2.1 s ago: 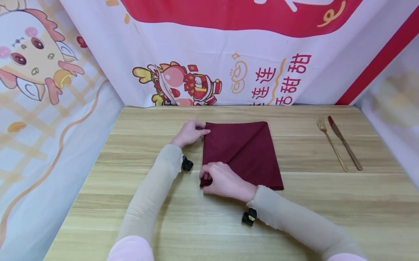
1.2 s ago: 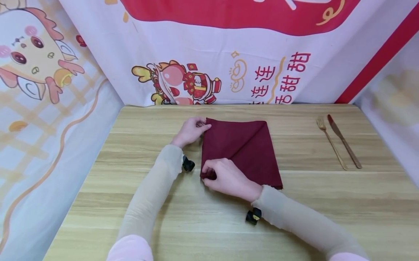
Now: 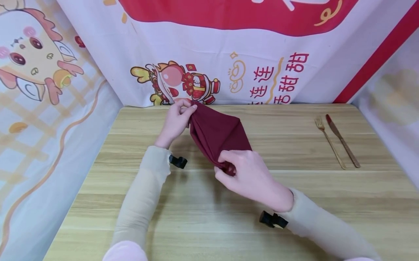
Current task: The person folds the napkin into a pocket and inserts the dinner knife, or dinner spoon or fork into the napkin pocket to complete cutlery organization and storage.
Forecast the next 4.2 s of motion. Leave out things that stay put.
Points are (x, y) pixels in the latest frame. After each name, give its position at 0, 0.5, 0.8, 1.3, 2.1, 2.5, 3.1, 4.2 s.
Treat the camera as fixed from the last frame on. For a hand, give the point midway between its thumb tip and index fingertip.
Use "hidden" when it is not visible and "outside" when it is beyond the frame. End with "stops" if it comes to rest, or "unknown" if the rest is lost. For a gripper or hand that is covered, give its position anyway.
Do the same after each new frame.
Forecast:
burgundy cloth napkin: (225, 141) (193, 142) (175, 147) (212, 157) (229, 156) (230, 156) (227, 156) (233, 158)
left hand: (191, 108) (168, 99) (159, 81) (207, 106) (231, 126) (233, 124) (195, 116) (199, 126)
right hand: (217, 169) (195, 173) (200, 168) (238, 170) (262, 179) (272, 176) (252, 126) (255, 123)

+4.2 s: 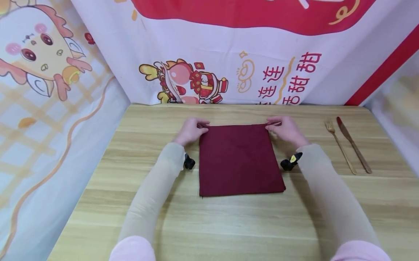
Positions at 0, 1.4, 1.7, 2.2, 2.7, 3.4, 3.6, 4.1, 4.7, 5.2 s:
burgundy cloth napkin: (239, 159) (238, 159) (238, 159) (238, 160) (240, 159) (245, 158) (246, 157) (248, 155) (249, 152) (246, 150)
left hand: (205, 126) (203, 126) (204, 127) (205, 129) (202, 131) (201, 138) (201, 140) (201, 151) (203, 163) (205, 171)
right hand: (263, 124) (275, 179) (276, 183) (278, 185) (284, 176) (289, 162) (289, 158) (285, 143) (277, 129) (270, 121)

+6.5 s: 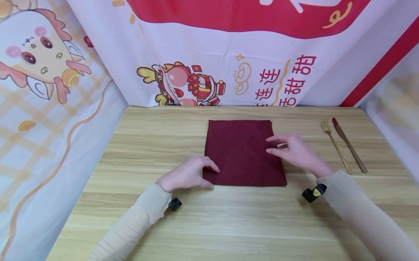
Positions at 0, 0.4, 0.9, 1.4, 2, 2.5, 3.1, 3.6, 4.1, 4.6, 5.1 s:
left hand: (214, 179) (213, 177) (212, 171) (212, 179) (213, 168) (210, 164) (206, 167) (205, 163) (205, 150) (204, 151) (204, 153)
right hand: (263, 145) (266, 167) (263, 182) (258, 180) (258, 180) (266, 173) (270, 172) (271, 171) (268, 151) (266, 153) (271, 151)

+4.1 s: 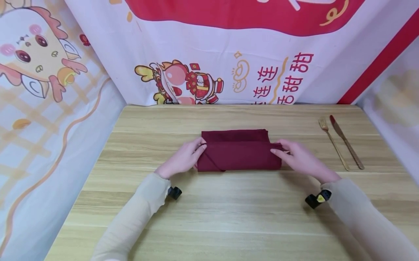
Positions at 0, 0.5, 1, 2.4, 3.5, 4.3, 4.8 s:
left hand: (203, 148) (203, 149) (203, 151) (201, 146) (206, 148) (209, 135) (209, 136)
right hand: (267, 148) (264, 151) (269, 148) (266, 144) (266, 148) (257, 133) (256, 135)

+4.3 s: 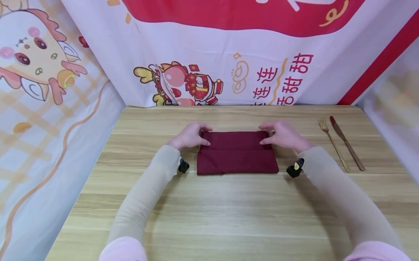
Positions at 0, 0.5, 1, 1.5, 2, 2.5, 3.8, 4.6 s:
burgundy cloth napkin: (237, 152) (237, 152) (237, 154) (236, 148) (237, 161) (239, 164) (243, 155) (243, 154)
left hand: (208, 136) (208, 137) (205, 142) (203, 136) (208, 161) (207, 165) (212, 162) (214, 154)
right hand: (256, 134) (256, 136) (256, 140) (259, 135) (259, 154) (262, 161) (268, 162) (221, 158)

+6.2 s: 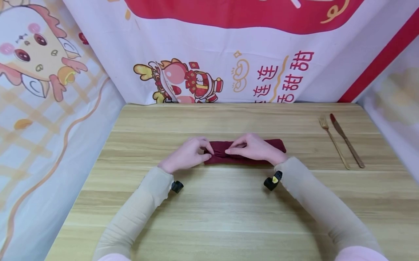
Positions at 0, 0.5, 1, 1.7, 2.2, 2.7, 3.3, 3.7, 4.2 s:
left hand: (210, 155) (210, 157) (210, 156) (220, 149) (238, 155) (238, 157) (241, 156) (241, 158) (236, 158)
right hand: (224, 152) (221, 154) (220, 154) (236, 145) (272, 151) (271, 150) (271, 156) (272, 153) (271, 157)

